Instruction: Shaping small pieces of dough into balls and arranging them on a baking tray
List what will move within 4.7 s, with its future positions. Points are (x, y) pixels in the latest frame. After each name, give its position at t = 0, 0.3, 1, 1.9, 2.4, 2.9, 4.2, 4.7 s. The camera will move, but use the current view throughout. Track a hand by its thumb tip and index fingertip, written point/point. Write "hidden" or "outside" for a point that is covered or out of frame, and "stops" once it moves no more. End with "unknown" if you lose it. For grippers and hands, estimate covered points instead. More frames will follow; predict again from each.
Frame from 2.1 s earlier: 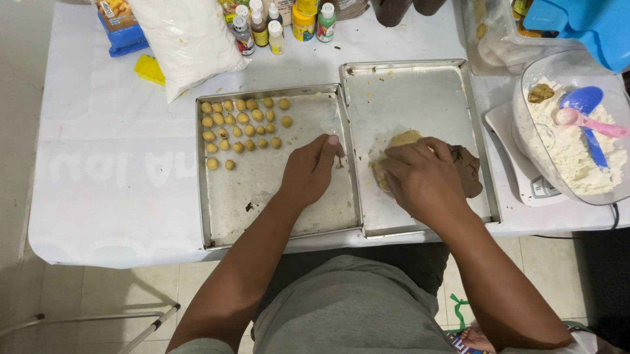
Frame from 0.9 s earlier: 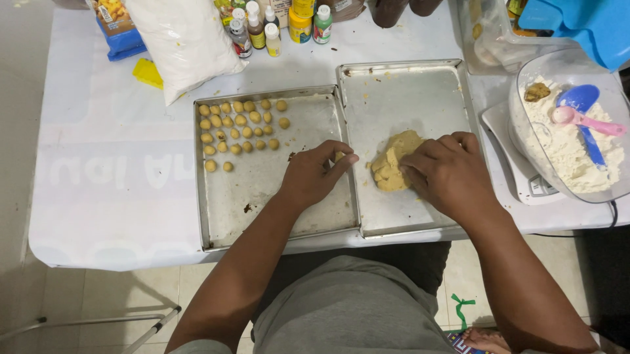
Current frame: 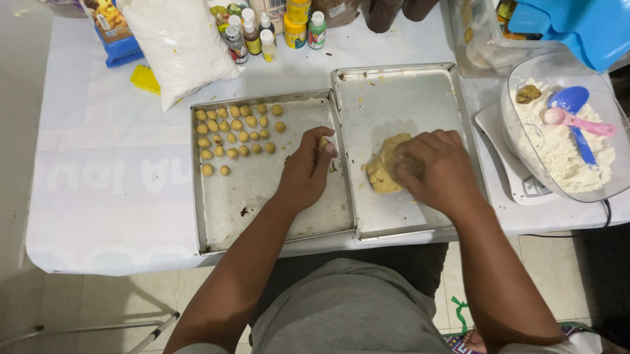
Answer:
left hand: (326, 146)/(330, 137) (327, 142)/(337, 133) (302, 118)/(325, 114) (213, 130)/(260, 89) (211, 132)/(260, 88) (227, 126)/(278, 93) (218, 128)/(275, 95) (227, 128)/(287, 99)
right hand: (398, 165)/(401, 157) (348, 147)/(341, 134) (315, 140)/(312, 129) (280, 190)/(266, 164) (281, 176)/(275, 141) (272, 208)/(257, 166) (276, 207)/(258, 168) (276, 202)/(260, 163)

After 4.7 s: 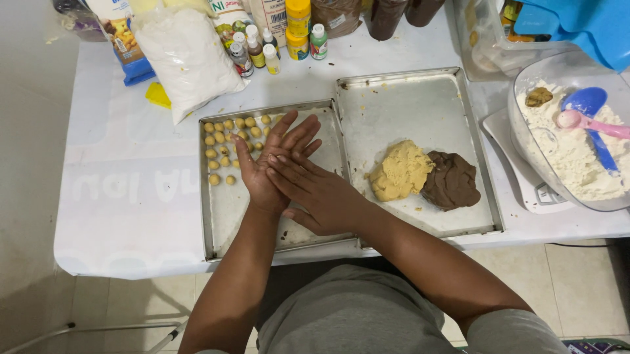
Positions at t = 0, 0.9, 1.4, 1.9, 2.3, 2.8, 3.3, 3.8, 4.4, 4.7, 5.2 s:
small yellow dough ball: hidden hidden (277, 163) (272, 166) (272, 170) hidden hidden hidden hidden hidden (289, 183)
left hand: (234, 141)/(292, 111) (243, 141)/(303, 113) (211, 150)/(263, 103) (194, 154)/(240, 102) (195, 153)/(241, 103) (210, 148)/(258, 103) (225, 146)/(280, 107) (229, 146)/(285, 108) (223, 147)/(277, 108) (238, 138)/(292, 114) (241, 137)/(296, 116)
right hand: (281, 212)/(265, 175) (282, 203)/(269, 164) (282, 194)/(273, 157) (286, 192)/(275, 164) (287, 195)/(272, 173) (285, 208)/(267, 187) (283, 198)/(269, 164) (287, 194)/(273, 167) (291, 185)/(278, 174) (288, 186)/(280, 175) (284, 186)/(282, 174)

